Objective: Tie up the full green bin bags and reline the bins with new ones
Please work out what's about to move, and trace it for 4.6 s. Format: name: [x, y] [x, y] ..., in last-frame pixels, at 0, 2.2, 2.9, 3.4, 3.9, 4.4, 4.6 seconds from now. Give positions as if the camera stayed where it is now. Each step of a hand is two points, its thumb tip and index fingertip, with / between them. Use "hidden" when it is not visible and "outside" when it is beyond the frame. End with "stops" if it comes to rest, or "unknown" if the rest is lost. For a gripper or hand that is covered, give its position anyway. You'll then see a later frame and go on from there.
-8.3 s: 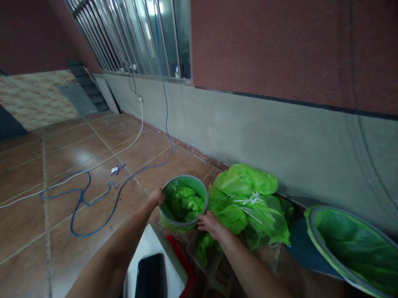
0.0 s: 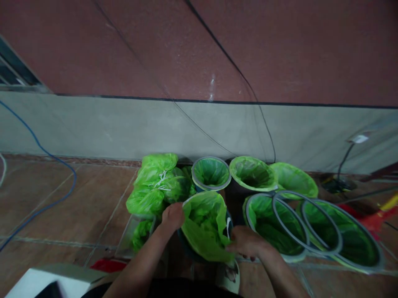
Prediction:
full green drawstring bag: [205, 225] [206, 228] [208, 230] [214, 233] [217, 233] [213, 230] [213, 225]
left hand: [182, 210]/[184, 211] [175, 206]/[173, 208] [179, 214]/[178, 205] [208, 206]/[201, 193] [210, 198]/[206, 195] unknown
right hand: [230, 247]/[235, 248] [231, 211]/[232, 216] [230, 220]/[235, 220] [229, 250]/[230, 236] [249, 279]/[237, 254] [246, 243]/[243, 248] [236, 212]/[238, 221]

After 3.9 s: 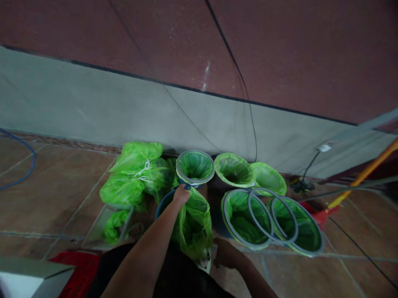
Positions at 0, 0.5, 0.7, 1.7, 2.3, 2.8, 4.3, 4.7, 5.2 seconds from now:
full green drawstring bag: [195, 225] [190, 222] [190, 218] [173, 223] [177, 223] [179, 229] [177, 222] stops
right hand: [219, 267]/[211, 245] [220, 235]/[217, 239] [214, 206]/[215, 214] [186, 178]/[185, 189] [208, 170]/[210, 171] [206, 169]/[201, 171] [188, 195]/[185, 194] [193, 191]/[192, 190] [191, 191]/[190, 194]

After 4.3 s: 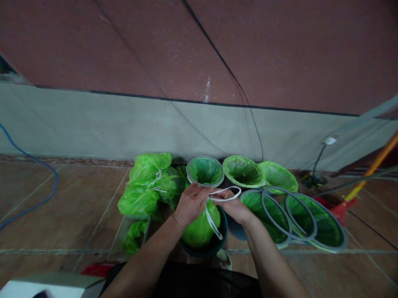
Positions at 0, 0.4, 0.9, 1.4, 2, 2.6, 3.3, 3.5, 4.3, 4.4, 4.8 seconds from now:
full green drawstring bag: [201, 224] [201, 223] [202, 222] [197, 222] [197, 222] [198, 226] stops
left hand: [207, 196]/[214, 193] [209, 194]/[212, 194] [209, 194]/[209, 196] [201, 195]/[201, 199] [205, 187]/[201, 196] [210, 199]/[212, 206] [204, 189]/[205, 197] [202, 187]/[202, 195] [202, 190]/[200, 194] [202, 191]/[201, 195] [202, 198]/[207, 198]
right hand: [208, 198]/[204, 198] [212, 195]/[210, 193] [210, 195]/[208, 197] [228, 183]/[228, 187] [229, 180]/[229, 189] [213, 195]/[207, 185] [199, 199]/[202, 189] [202, 198]/[200, 188] [201, 206]/[199, 206] [202, 207]/[200, 205] [207, 200]/[206, 199]

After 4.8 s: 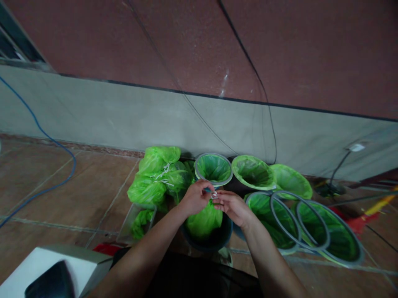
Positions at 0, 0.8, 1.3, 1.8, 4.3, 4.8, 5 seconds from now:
left hand: [211, 194]/[216, 194] [212, 193]/[214, 197] [201, 203]/[204, 196] [213, 211]/[208, 213] unknown
right hand: [216, 197]/[215, 195] [214, 198]/[213, 195] [223, 199]/[220, 198] [214, 208]/[209, 197] [162, 181]/[163, 173] [141, 208]/[136, 208] [153, 191]/[151, 192]

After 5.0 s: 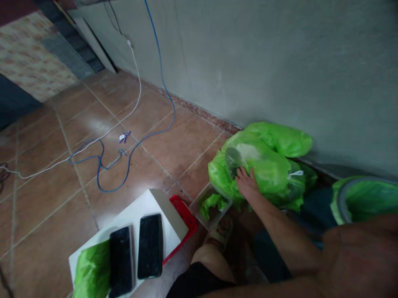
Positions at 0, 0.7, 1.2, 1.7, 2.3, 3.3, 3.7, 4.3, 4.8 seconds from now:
empty green bin bag: [213, 204] [254, 225] outside hidden hidden outside hidden outside hidden
right hand: [239, 182]/[232, 180] [214, 205]/[212, 206] outside unknown

